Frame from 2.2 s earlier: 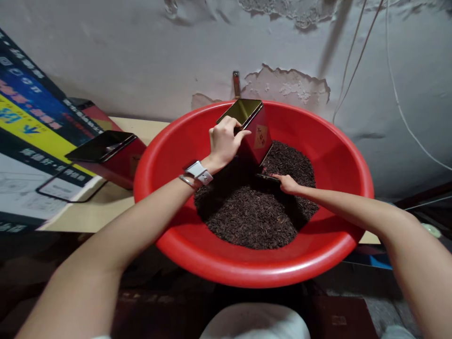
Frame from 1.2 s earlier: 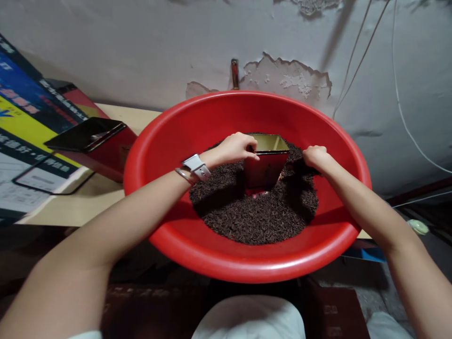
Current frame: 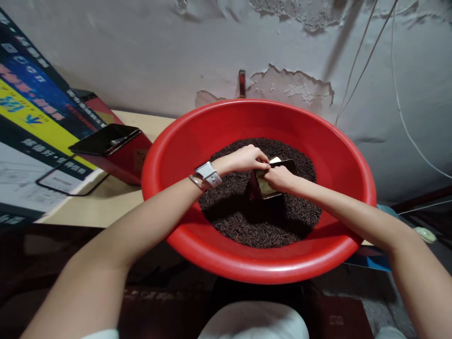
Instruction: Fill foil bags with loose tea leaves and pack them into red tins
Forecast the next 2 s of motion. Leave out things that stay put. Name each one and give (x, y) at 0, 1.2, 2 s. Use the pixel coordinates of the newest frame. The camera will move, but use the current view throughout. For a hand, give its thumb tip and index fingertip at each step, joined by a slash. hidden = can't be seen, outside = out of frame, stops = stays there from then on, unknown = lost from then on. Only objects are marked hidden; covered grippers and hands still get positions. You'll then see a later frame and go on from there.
translucent liner bag: (274, 163) (270, 152) (267, 165)
left hand: (269, 167)/(269, 168) (264, 136)/(264, 133) (255, 184)/(252, 159)

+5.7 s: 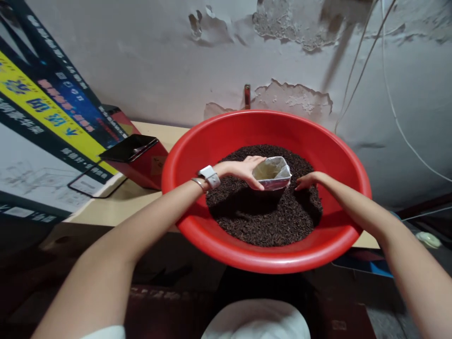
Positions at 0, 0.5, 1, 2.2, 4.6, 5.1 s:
left hand: (262, 187)/(269, 160) (243, 145)/(246, 143) (240, 140)/(244, 135) (245, 140)/(249, 134) unknown

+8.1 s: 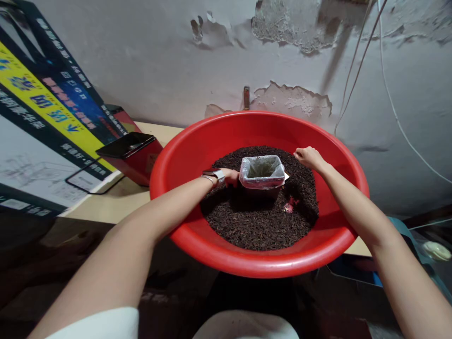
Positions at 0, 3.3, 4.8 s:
left hand: (239, 191)/(243, 189) (261, 146)/(258, 156) (257, 153)/(255, 156)

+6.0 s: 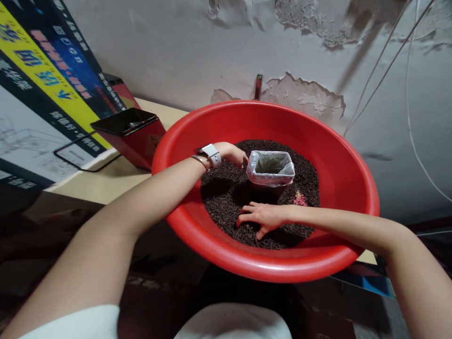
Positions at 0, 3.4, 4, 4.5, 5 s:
right hand: (256, 240)/(236, 227) (273, 165)/(267, 163) (254, 198)/(251, 198) (260, 247)/(242, 216) (258, 246)/(243, 216)

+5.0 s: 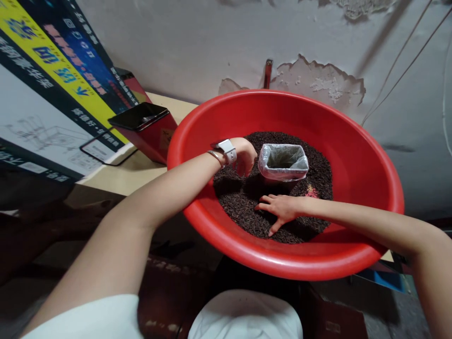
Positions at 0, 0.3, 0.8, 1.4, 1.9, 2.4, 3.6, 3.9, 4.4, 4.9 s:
left hand: (247, 178)/(246, 179) (242, 196)/(245, 193) (244, 197)/(245, 194) (246, 183)/(247, 181) (268, 161)/(265, 164) (277, 170)/(276, 170) (288, 150)/(282, 157) (285, 156)/(280, 160) (287, 150)/(281, 156) (272, 144)/(271, 140)
right hand: (271, 238)/(254, 208) (270, 237)/(254, 208) (269, 235)/(255, 208) (269, 234)/(255, 207) (274, 180)/(279, 181) (278, 160)/(280, 170) (289, 147)/(289, 153) (288, 152)/(288, 157) (286, 146)/(288, 154) (286, 159)/(281, 160)

